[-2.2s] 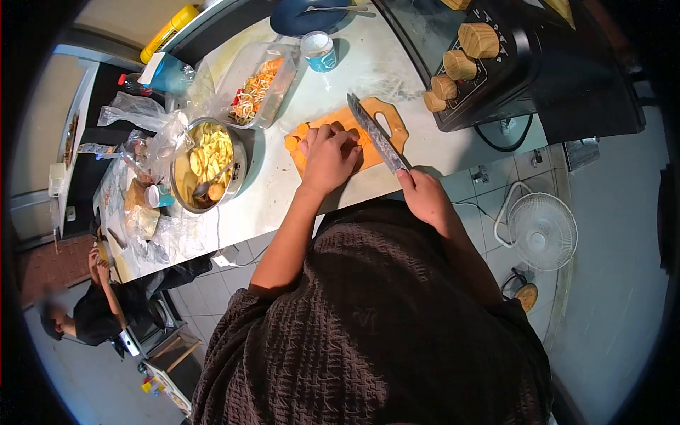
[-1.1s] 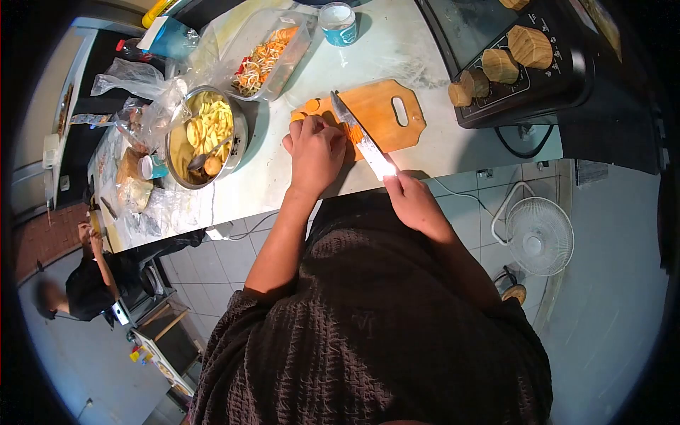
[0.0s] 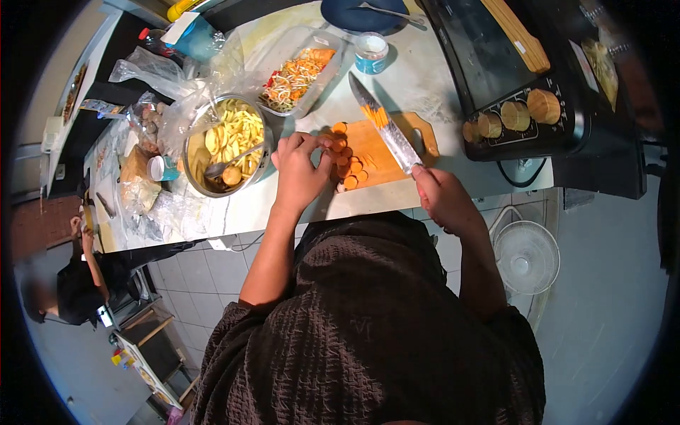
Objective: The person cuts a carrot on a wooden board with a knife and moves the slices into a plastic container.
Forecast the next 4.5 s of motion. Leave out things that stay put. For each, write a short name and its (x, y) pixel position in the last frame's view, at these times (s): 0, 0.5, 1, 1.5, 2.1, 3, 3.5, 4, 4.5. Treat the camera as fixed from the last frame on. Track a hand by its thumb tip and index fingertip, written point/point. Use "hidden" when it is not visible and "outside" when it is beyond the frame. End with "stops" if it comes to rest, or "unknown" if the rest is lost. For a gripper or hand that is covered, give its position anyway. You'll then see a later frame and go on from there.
large kitchen knife: (392, 134) (341, 51) (336, 53) (398, 169) (387, 183) (381, 182) (397, 174) (349, 79) (341, 59)
bunch of carrot strips: (376, 116) (317, 31) (304, 57) hidden hidden hidden hidden hidden hidden
small bunch of carrot strips: hidden hidden hidden hidden hidden (360, 163) (383, 153) (321, 44) hidden
left hand: (326, 153)/(327, 143) (284, 161)/(283, 152) (286, 164)/(285, 155) (359, 175)/(358, 164) (373, 182)/(364, 164) (376, 190)/(369, 166) (359, 170)/(354, 148) (315, 159)/(313, 149) (297, 176)/(298, 164)
right hand: (415, 165)/(425, 191) (357, 73)/(365, 82) (352, 84)/(363, 88) (411, 202)/(413, 213) (403, 212)/(404, 224) (400, 210)/(402, 221) (413, 206)/(413, 222) (372, 112)/(372, 116) (362, 97)/(370, 99)

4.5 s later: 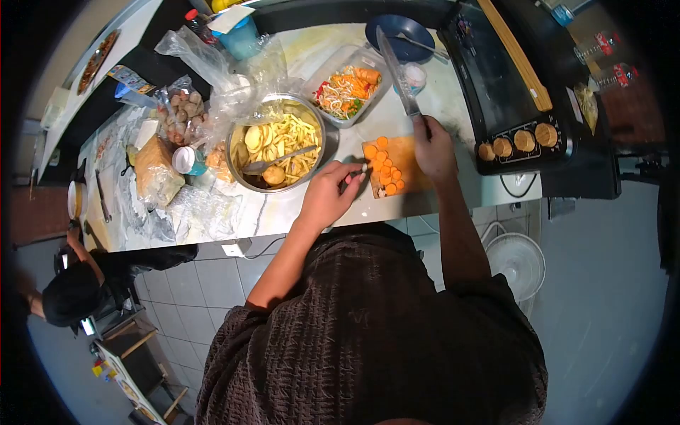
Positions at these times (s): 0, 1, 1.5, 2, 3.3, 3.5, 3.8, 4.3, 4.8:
large kitchen knife: (401, 83) (448, 173) (446, 165) (441, 172) (426, 171) (427, 171) (426, 172) stops
stack of carrot slices: hidden hidden (417, 145) (417, 159) stops
left hand: (361, 177)/(359, 167) (386, 141)/(378, 140) (418, 153)/(410, 145) (417, 167)/(412, 153) (415, 164)/(410, 158) stops
right hand: (417, 117)/(417, 120) (468, 198)/(467, 199) (460, 191)/(460, 192) (451, 195)/(459, 197) (440, 198)/(448, 204) (440, 199)/(448, 205) (439, 200)/(447, 207) (436, 202)/(443, 206) (433, 200)/(441, 205)

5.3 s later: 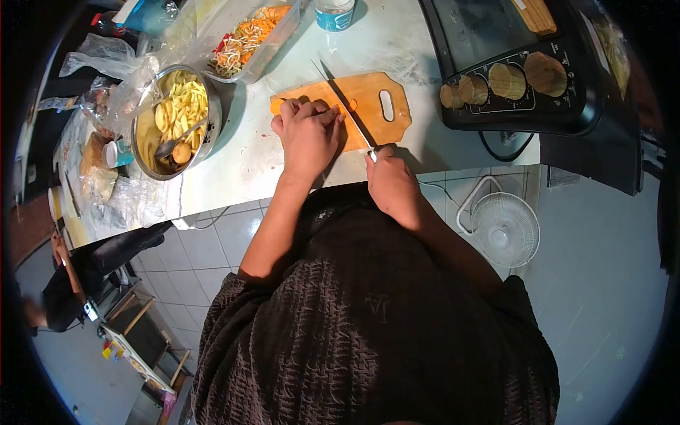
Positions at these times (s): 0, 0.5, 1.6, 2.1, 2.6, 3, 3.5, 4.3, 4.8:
large kitchen knife: (352, 119) (373, 136) (385, 131) (375, 135) (367, 131) (364, 127) stops
right hand: (367, 156)/(382, 162) (390, 175)/(405, 182) (400, 169)/(413, 176) (388, 172)/(401, 177) (381, 167)/(394, 176) (378, 165)/(391, 172) (377, 165)/(390, 173) (374, 164)/(387, 173) (373, 165)/(384, 172)

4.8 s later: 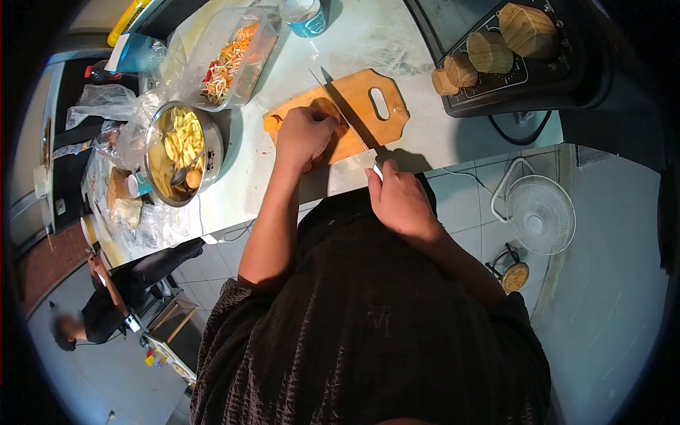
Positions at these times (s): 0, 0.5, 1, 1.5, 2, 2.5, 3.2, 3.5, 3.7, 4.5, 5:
right hand: (369, 169)/(386, 175) (368, 169)/(385, 176) (371, 167)/(387, 175) (374, 165)/(390, 171) (380, 163)/(397, 167) (377, 166)/(394, 171) (383, 157)/(401, 160) (382, 159)/(401, 162) (380, 159)/(400, 161) (386, 157)/(405, 161) (377, 157)/(397, 161)

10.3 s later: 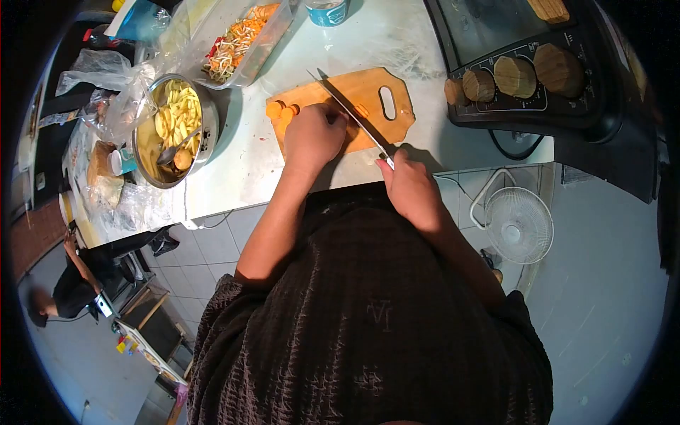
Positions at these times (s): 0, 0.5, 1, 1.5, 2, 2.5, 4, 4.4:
large kitchen knife: (359, 123) (366, 127) (365, 136) (390, 122) (369, 138) (368, 132) (362, 123) (357, 123)
round carrot slice: hidden hidden hidden hidden (320, 116) (318, 116) (348, 114) (347, 115)
left hand: (343, 114)/(337, 116) (333, 119)/(328, 116) (343, 123)/(346, 114) (307, 114)/(301, 110) (322, 113)/(314, 107) (319, 112)/(312, 108) (343, 111)/(332, 115) (343, 111)/(333, 116)
right hand: (380, 159)/(397, 164) (393, 162)/(410, 165) (393, 166)/(409, 168) (407, 158)/(418, 168) (387, 173)/(401, 179) (390, 170)/(403, 175) (378, 164)/(391, 172) (374, 164)/(387, 172)

